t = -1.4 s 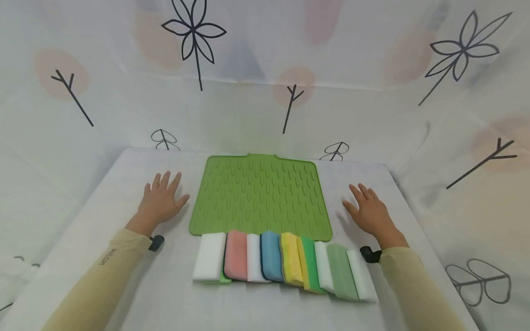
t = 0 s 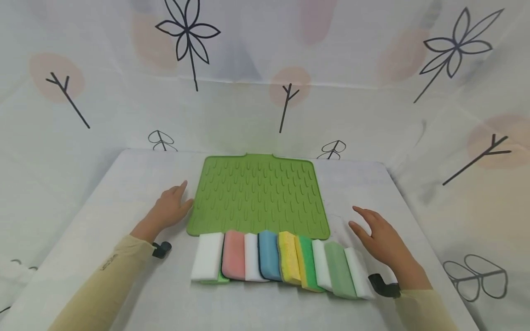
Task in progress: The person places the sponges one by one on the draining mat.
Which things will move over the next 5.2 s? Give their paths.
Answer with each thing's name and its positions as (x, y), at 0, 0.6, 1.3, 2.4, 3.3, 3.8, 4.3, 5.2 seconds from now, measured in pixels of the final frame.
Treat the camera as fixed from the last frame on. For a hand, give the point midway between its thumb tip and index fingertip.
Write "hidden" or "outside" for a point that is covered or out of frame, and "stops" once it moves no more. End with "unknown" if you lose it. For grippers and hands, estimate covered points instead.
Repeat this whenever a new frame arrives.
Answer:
white sponge: (359, 273) (359, 273) (358, 272) (352, 249) (320, 209) (301, 196) (285, 187) (258, 179)
left hand: (194, 191) (198, 198) (199, 203) stops
right hand: (361, 217) (366, 237) (364, 264) (359, 241) (325, 203) (307, 190) (290, 181) (263, 171)

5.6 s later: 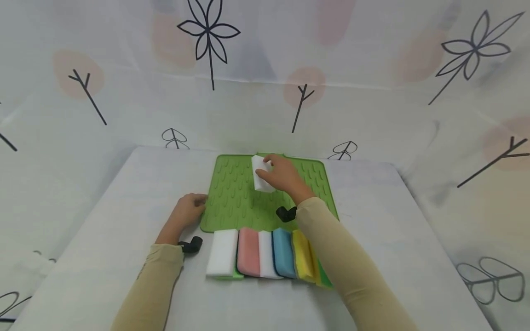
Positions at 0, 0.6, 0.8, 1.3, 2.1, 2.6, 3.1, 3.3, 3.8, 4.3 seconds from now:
white sponge: (263, 174) (250, 171) (246, 172) (238, 171) (230, 170) stops
right hand: (267, 166) (255, 163) (252, 164) (244, 163) (237, 164) (233, 169) (232, 170) (233, 166) (236, 161) (249, 166)

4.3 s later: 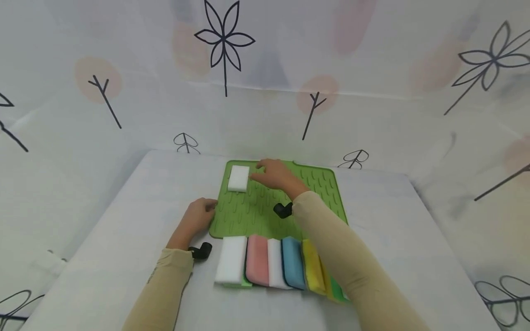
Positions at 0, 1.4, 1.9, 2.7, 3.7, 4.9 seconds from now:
right hand: (260, 172) (317, 200) (336, 210) (358, 236) (367, 259) (367, 252)

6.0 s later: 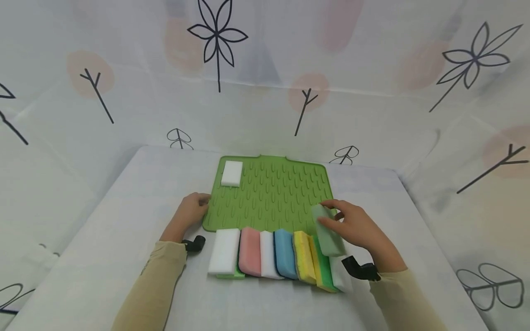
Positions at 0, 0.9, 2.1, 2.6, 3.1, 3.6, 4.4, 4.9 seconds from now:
pale green sponge: (328, 230) (294, 207) (259, 196) (247, 195) (237, 196) (231, 199) (227, 201) (226, 201)
right hand: (327, 212) (295, 190) (259, 180) (247, 179) (239, 180) (234, 183) (231, 183) (230, 185)

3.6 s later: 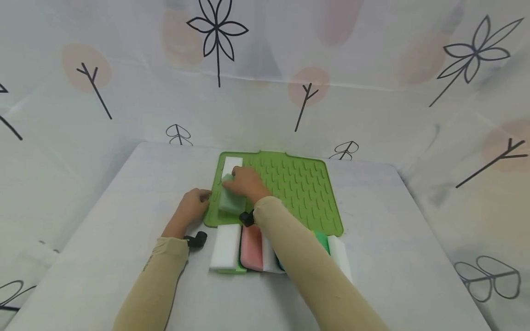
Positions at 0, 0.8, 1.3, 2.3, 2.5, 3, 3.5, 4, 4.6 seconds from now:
right hand: (235, 179) (231, 179) (231, 181) (249, 179) (254, 180) (271, 186) (291, 196) (307, 203) (325, 215)

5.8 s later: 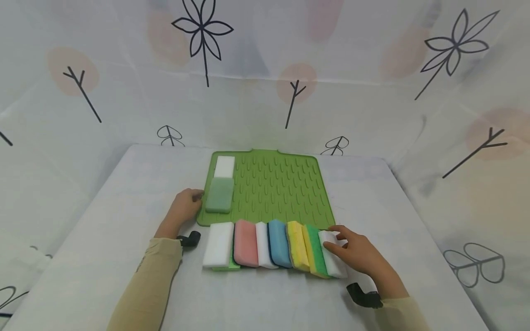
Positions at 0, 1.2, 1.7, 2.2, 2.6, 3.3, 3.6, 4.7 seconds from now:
white sponge: (333, 254) (333, 243) (328, 232) (320, 222) (312, 211) (297, 195) (290, 187) (266, 173)
right hand: (333, 239) (336, 232) (332, 220) (323, 210) (315, 200) (300, 183) (293, 176) (269, 163)

